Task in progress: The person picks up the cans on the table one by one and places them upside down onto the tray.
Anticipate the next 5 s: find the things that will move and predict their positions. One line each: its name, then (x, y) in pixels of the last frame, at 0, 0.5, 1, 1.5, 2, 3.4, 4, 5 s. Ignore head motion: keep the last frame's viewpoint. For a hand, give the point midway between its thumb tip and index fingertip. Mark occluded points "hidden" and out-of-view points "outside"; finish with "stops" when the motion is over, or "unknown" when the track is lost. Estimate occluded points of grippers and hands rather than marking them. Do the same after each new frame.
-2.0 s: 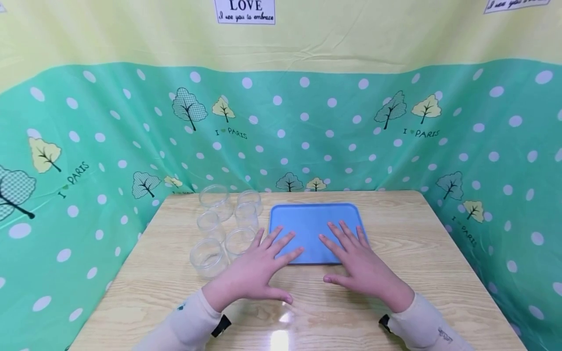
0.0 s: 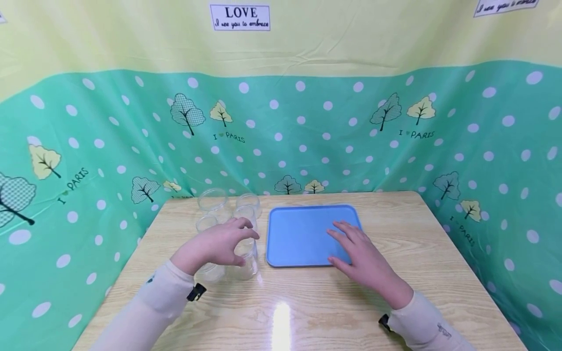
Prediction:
tall clear plastic jar: (243, 256) (244, 256) (246, 255) (252, 249) (263, 243) (292, 243) (297, 247) (304, 249)
left hand: (247, 252) (246, 252) (247, 247) (247, 241) (246, 237) (264, 241) (269, 246) (275, 252)

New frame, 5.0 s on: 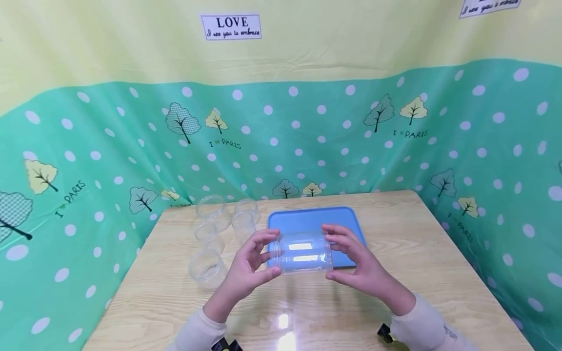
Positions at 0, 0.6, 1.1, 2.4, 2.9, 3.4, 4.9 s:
tall clear plastic jar: (301, 253) (302, 250) (311, 240) (335, 208) (336, 209) stops
left hand: (273, 256) (273, 256) (267, 253) (285, 269) (287, 272) (288, 273) (289, 280)
right hand: (324, 259) (323, 257) (330, 244) (335, 202) stops

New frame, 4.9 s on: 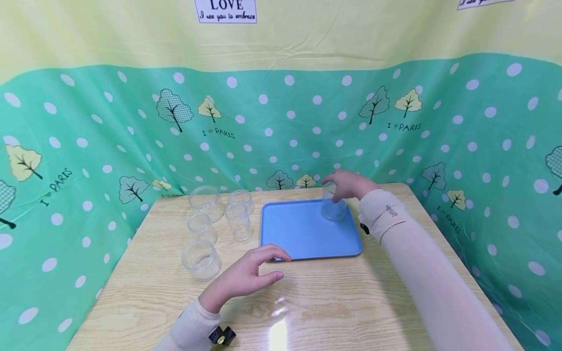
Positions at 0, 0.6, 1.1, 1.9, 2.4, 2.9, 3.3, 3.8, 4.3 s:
right hand: (325, 193) (325, 193) (322, 191) (325, 185) (323, 186) (326, 196) (331, 203) (338, 219) (336, 226)

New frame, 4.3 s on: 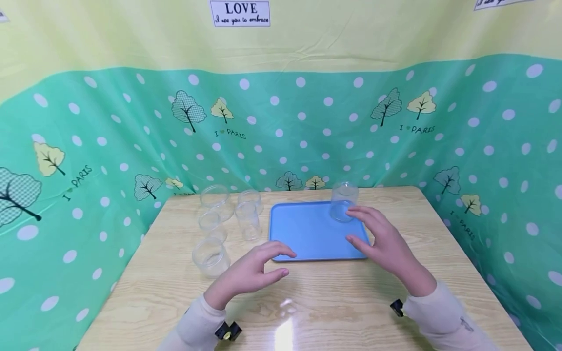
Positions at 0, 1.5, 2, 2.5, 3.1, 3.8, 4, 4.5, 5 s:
left hand: (289, 267) (288, 266) (282, 267) (262, 258) (239, 249) (222, 244) (220, 244) (218, 251) (216, 254)
right hand: (346, 227) (338, 232) (336, 233) (337, 233) (337, 233) (336, 234) stops

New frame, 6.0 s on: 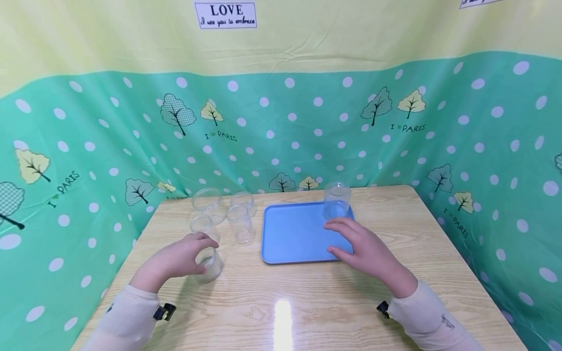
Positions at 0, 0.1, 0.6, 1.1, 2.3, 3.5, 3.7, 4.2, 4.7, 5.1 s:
short clear plastic jar: (206, 262) (208, 261) (220, 257) (231, 252) (251, 240) (269, 239) (270, 239) (275, 239) (281, 241) (284, 244)
left hand: (206, 261) (206, 261) (213, 256) (221, 252) (236, 244) (248, 246) (249, 245) (255, 245) (260, 247) (265, 252)

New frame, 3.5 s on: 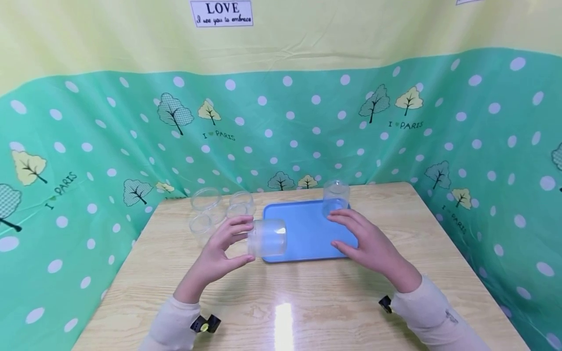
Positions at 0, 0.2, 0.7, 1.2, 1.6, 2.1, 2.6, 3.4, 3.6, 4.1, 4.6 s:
short clear plastic jar: (268, 238) (269, 237) (274, 238) (280, 239) (283, 242) (288, 244) (293, 248) stops
left hand: (247, 245) (248, 244) (254, 244) (259, 246) (264, 250) (269, 253) (273, 256) stops
right hand: (327, 233) (327, 233) (324, 236) (320, 239) (314, 246) (311, 251) (310, 256) (309, 258) stops

